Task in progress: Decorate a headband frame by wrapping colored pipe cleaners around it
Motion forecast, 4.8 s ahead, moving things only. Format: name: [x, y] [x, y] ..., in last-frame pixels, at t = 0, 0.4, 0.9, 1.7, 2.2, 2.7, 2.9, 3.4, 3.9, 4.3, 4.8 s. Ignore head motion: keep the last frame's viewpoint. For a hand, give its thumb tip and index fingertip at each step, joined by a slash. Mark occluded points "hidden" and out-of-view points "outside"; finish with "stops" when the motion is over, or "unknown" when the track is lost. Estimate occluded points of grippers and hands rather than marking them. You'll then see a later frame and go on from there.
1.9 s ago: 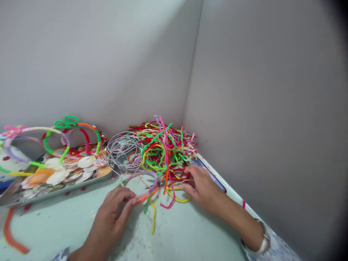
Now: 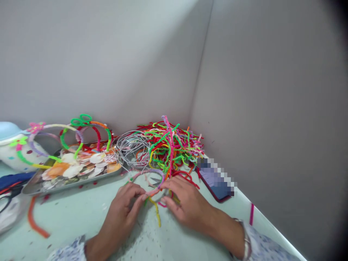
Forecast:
partly wrapped wire headband: [152, 181] [148, 179] [147, 180] [144, 184] [145, 182] stops
light pink pipe cleaner: [152, 192] [147, 193] [146, 195] [138, 193] [139, 186] [139, 186] [139, 187] [141, 189] [142, 191] [142, 193] [141, 195]
left hand: [146, 197]/[147, 198] [145, 197]/[147, 198] [145, 195]/[146, 201] [141, 193]/[139, 181] [137, 187]/[129, 178] [144, 188]/[142, 181] [146, 190]/[146, 186] [147, 191]/[147, 196] [147, 190]/[143, 199] [146, 190]/[141, 202] [144, 192]/[139, 203]
right hand: [166, 199]/[161, 189] [150, 197]/[146, 195] [151, 195]/[149, 198] [152, 192]/[150, 193] [156, 185]/[153, 187] [154, 186]/[152, 189] [153, 187]/[151, 189] [150, 191]/[147, 192] [150, 192]/[147, 193] [149, 193]/[145, 195] [148, 193]/[146, 198]

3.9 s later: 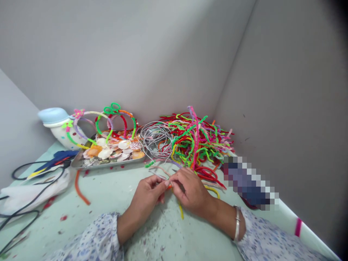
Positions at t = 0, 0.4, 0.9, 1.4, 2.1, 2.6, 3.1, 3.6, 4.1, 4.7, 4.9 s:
light pink pipe cleaner: [166, 181] [166, 183] [165, 185] [177, 182] [159, 206] [155, 212] [152, 205] [152, 193] [151, 187] [155, 181] [155, 179]
left hand: [171, 181]/[167, 189] [170, 181]/[165, 192] [168, 182]/[163, 192] [167, 202]/[176, 197] [163, 184]/[167, 178] [168, 186]/[169, 185] [168, 187]/[170, 187] stops
right hand: [174, 183]/[171, 184] [173, 184]/[169, 186] [172, 184]/[170, 188] [184, 172]/[180, 171] [180, 180]/[176, 181] [176, 185]/[173, 187] [175, 186]/[170, 187] stops

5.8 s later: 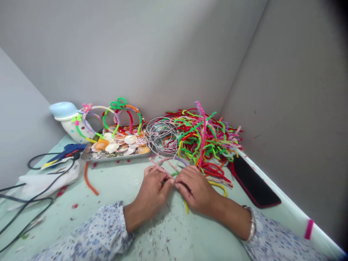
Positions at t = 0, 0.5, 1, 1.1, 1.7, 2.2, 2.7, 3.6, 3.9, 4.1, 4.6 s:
light pink pipe cleaner: [162, 169] [161, 168] [161, 166] [164, 162] [164, 161] [166, 161] [164, 163] [162, 167] [164, 168] [171, 175] [172, 177]
left hand: [174, 179]/[173, 185] [173, 180]/[171, 186] [174, 177]/[172, 177] [173, 178]/[172, 173] [175, 178]/[178, 178] [175, 178]/[177, 179] [175, 178]/[178, 178] [174, 177]/[176, 178] stops
right hand: [178, 184]/[178, 187] [178, 184]/[178, 188] [179, 179]/[177, 182] stops

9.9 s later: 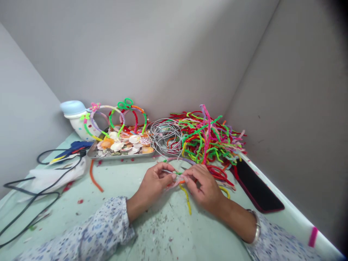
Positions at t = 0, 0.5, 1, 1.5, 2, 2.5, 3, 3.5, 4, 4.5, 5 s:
light pink pipe cleaner: [175, 184] [179, 181] [180, 181] [178, 184] [178, 185] [177, 187] [177, 188] [168, 198] [167, 197] [168, 177] [169, 173]
left hand: [178, 175]/[175, 172] [181, 180]/[182, 182] [181, 182]/[182, 183] [179, 182]/[181, 188] [179, 181]/[179, 186] [179, 180]/[177, 190] [177, 183]/[182, 185] [179, 180]/[180, 182] stops

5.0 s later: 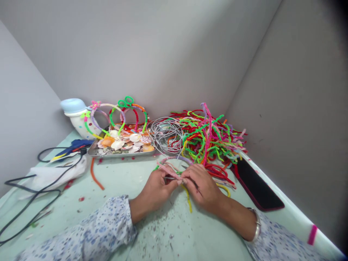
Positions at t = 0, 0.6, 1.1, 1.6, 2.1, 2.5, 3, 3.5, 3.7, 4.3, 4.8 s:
light pink pipe cleaner: [170, 171] [170, 168] [170, 166] [170, 166] [171, 166] [171, 162] [173, 161] [173, 161] [173, 161] [176, 162] [176, 161]
left hand: [182, 180]/[180, 182] [182, 180]/[179, 183] [180, 178]/[177, 184] [180, 177]/[177, 184] [178, 177]/[177, 184] [178, 176]/[178, 176] [181, 179]/[184, 177] [182, 179]/[182, 176] [182, 179]/[182, 175] [180, 178]/[180, 178] [180, 179]/[182, 178]

